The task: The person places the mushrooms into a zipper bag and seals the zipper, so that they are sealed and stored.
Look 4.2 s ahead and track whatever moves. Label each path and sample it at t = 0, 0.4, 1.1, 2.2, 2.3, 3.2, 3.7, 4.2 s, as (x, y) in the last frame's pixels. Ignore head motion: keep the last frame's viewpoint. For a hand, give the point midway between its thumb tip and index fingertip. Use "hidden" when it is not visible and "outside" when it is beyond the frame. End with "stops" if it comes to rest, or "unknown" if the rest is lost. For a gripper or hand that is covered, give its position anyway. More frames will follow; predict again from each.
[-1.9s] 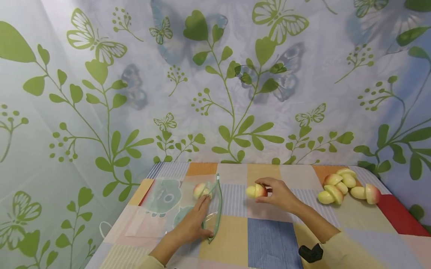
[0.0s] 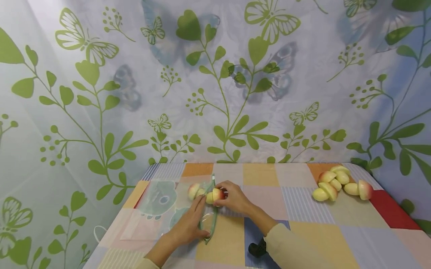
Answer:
yellow toy mushroom with red cap: (215, 197) (214, 197) (211, 195) (207, 194) (207, 193) (194, 194) stops
right hand: (217, 197) (215, 196) (212, 197) (210, 197) (210, 197) (206, 200) (211, 197) (217, 195)

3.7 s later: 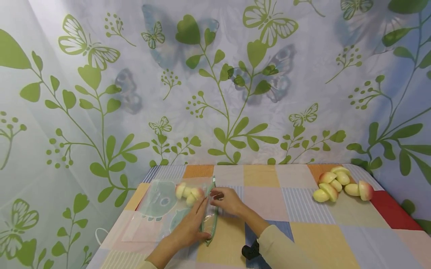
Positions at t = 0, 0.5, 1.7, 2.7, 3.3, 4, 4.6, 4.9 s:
right hand: (212, 198) (217, 196) (234, 194) (250, 190) (265, 185) (280, 188) (297, 187) (308, 186)

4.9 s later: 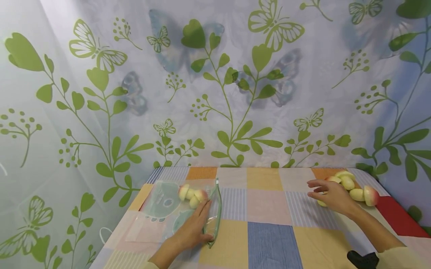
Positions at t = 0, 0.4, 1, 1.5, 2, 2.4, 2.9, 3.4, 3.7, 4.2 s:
yellow toy mushroom with red cap: (323, 202) (323, 202) (323, 202) (323, 202) (323, 202) (328, 199) (328, 198) (324, 197) (322, 196) (316, 195)
right hand: (311, 191) (322, 191) (335, 192) (336, 192) (336, 193) (338, 195) (336, 195) (331, 193) (328, 192) (322, 191)

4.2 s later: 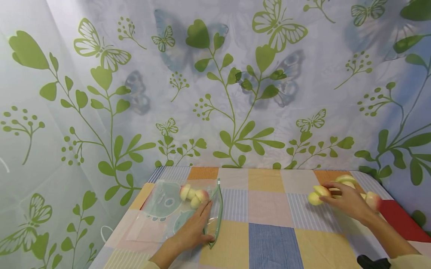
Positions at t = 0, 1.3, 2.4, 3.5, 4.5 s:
yellow toy mushroom with red cap: (319, 196) (298, 196) (276, 196) (253, 198) (231, 201)
right hand: (325, 193) (302, 192) (280, 193) (257, 196) (235, 198)

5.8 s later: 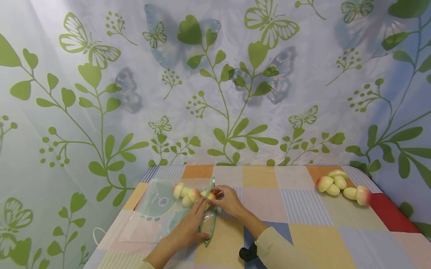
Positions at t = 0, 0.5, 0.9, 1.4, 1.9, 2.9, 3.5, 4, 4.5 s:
yellow toy mushroom with red cap: (209, 197) (208, 197) (203, 198) (197, 199) stops
right hand: (212, 198) (212, 199) (211, 199) (209, 199) (210, 201) (225, 195) (234, 193) (242, 193) (251, 193)

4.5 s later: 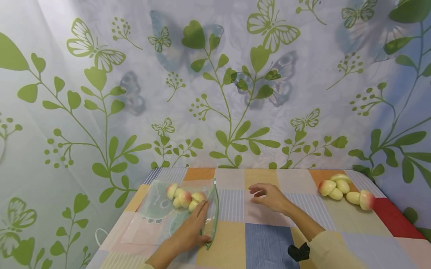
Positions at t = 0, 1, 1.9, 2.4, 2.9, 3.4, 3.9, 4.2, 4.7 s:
right hand: (253, 195) (275, 196) (310, 192) (325, 191) (340, 190) (354, 187) (371, 189) (371, 191) (372, 196)

